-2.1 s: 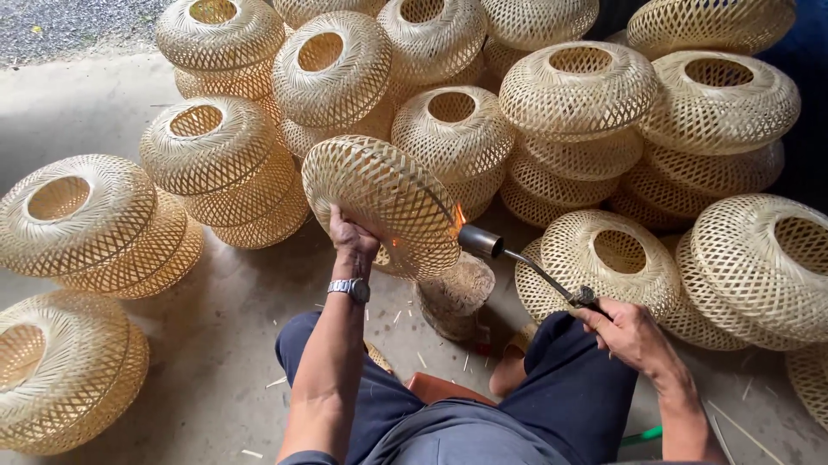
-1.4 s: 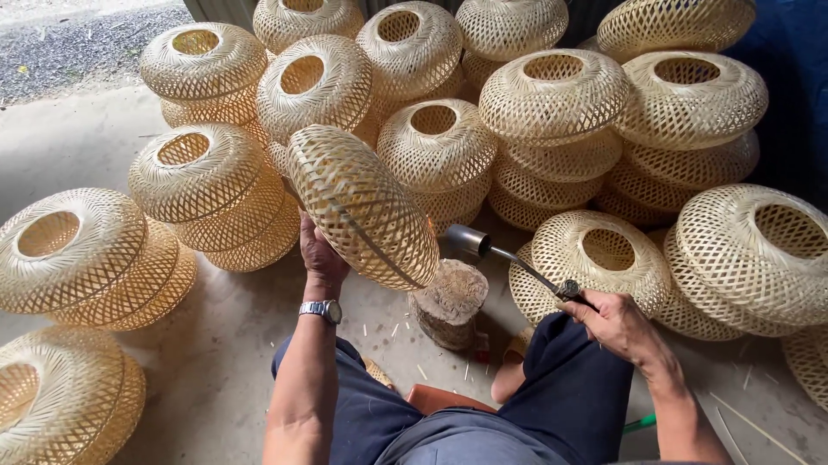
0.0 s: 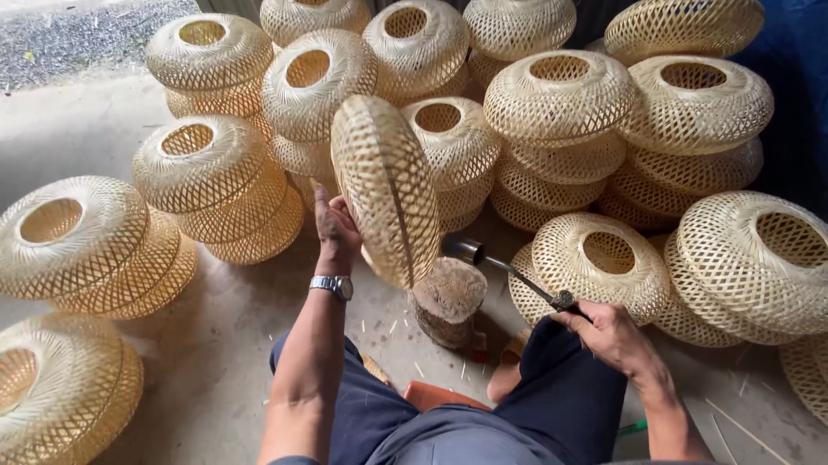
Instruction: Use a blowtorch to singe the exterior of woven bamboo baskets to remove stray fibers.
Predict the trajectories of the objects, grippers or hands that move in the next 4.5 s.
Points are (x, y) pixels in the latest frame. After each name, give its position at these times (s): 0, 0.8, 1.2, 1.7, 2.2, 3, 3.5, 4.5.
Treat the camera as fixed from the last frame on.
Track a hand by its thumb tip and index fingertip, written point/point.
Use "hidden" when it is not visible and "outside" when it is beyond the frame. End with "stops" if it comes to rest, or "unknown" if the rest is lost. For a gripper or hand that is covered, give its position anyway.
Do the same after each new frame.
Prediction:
woven bamboo basket: (386, 191) (355, 179) (352, 184) (347, 181) (363, 207) (352, 219) (368, 250) (393, 238)
metal blowtorch with green hose: (520, 276) (506, 293) (484, 299) (504, 285) (507, 272) (504, 262) (509, 262) (530, 282)
left hand: (314, 189)/(362, 188) (303, 197)/(319, 180) (302, 205)/(321, 187) (305, 203)/(322, 186) (310, 215)/(337, 203) (404, 241)/(373, 196) (401, 236)/(385, 203) (345, 209)/(359, 230)
right hand: (561, 323)/(573, 333) (542, 333)/(542, 333) (523, 335)/(531, 339) (547, 327)/(543, 327) (548, 310)/(552, 317) (542, 301)/(548, 295) (548, 301)/(558, 304) (577, 325)/(585, 342)

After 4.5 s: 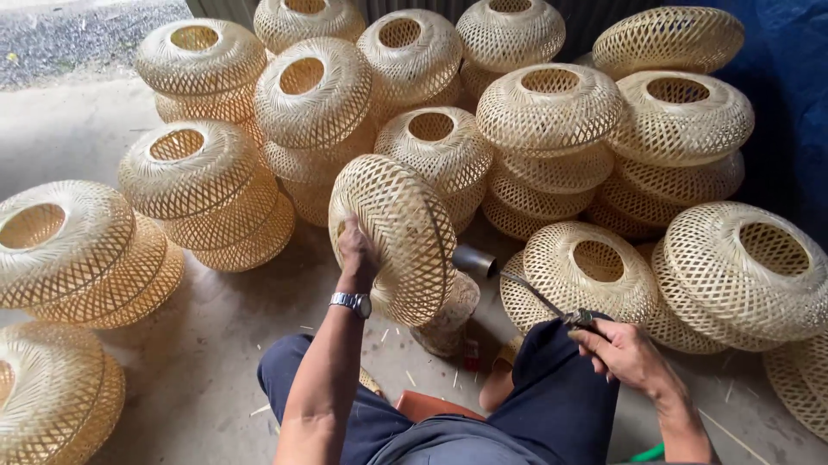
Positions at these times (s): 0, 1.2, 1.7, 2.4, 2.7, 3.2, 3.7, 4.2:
woven bamboo basket: (392, 239) (360, 200) (362, 209) (384, 226) (383, 230) (384, 261) (374, 260) (369, 304)
metal blowtorch with green hose: (530, 287) (509, 273) (503, 284) (535, 220) (535, 222) (564, 188) (563, 206) (594, 199)
left hand: (344, 208)/(357, 230) (318, 197)/(335, 190) (322, 210)/(340, 209) (332, 225)/(334, 204) (335, 227)/(339, 206) (331, 241)/(345, 224) (341, 255)/(344, 229) (311, 286)/(331, 260)
right hand: (577, 331)/(584, 348) (554, 313)/(553, 317) (546, 320)/(553, 325) (587, 264)/(589, 267) (591, 265)/(590, 258) (618, 219)/(613, 214) (631, 227)/(624, 228) (662, 218)/(684, 235)

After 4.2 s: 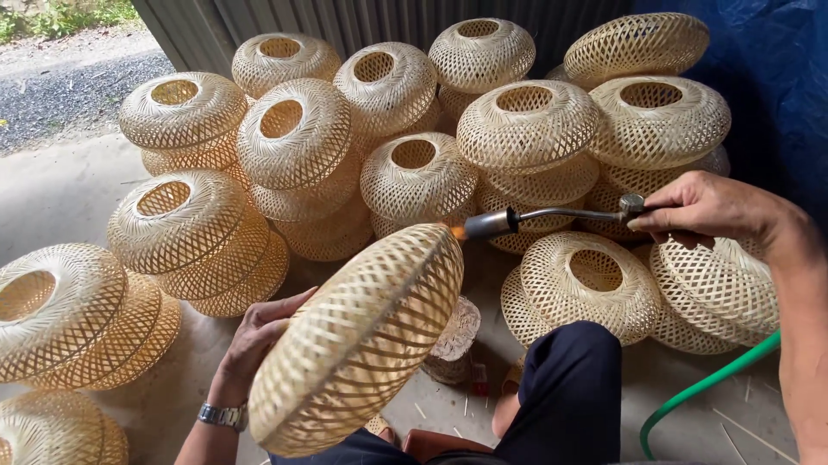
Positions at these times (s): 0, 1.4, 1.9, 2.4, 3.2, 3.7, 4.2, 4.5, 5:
woven bamboo basket: (357, 338) (331, 271) (341, 277) (317, 255) (344, 265) (363, 267) (353, 272) (343, 268) (322, 270)
metal blowtorch with green hose: (567, 212) (517, 243) (484, 236) (493, 290) (494, 261) (473, 237) (465, 263) (483, 273) (508, 294)
left hand: (296, 327)/(316, 298) (285, 345)/(312, 318) (263, 365)/(296, 331) (275, 308)/(306, 277) (283, 314)/(315, 286) (295, 293)/(322, 274) (295, 291)/(319, 272) (286, 299)/(307, 273) (286, 321)/(310, 298)
right hand: (633, 224)/(657, 239) (569, 263)/(569, 265) (539, 249)/(533, 243) (552, 301)/(545, 300) (546, 274)/(548, 272) (541, 256)/(537, 251) (528, 290)/(537, 284) (541, 302)/(540, 297) (560, 317)/(558, 316)

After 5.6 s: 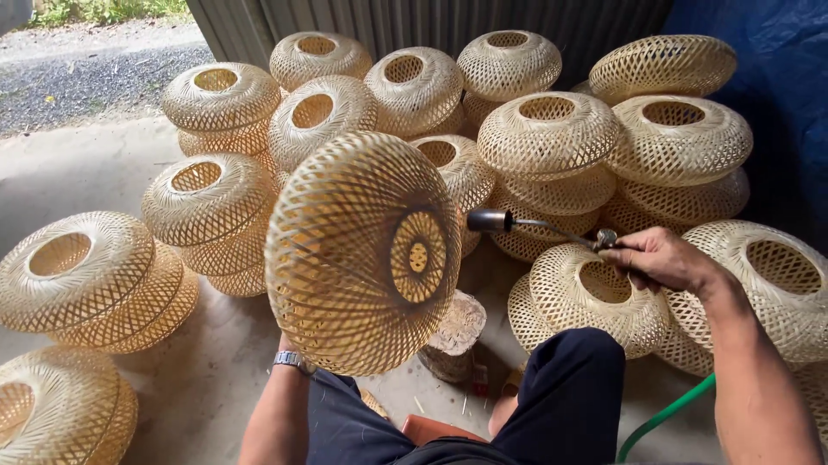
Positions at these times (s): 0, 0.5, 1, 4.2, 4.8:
woven bamboo basket: (364, 252) (381, 256) (355, 256) hidden hidden
metal blowtorch with green hose: (551, 227) (494, 217) (471, 265) (494, 191) (518, 170)
left hand: (295, 285)/(327, 270) (321, 250)/(345, 240) (300, 259)/(321, 249) (296, 438)/(281, 398) (409, 380)/(399, 353)
right hand: (607, 256)/(617, 276) (570, 234)/(563, 237) (540, 272)/(530, 267) (543, 228)/(548, 223) (550, 223)/(562, 218)

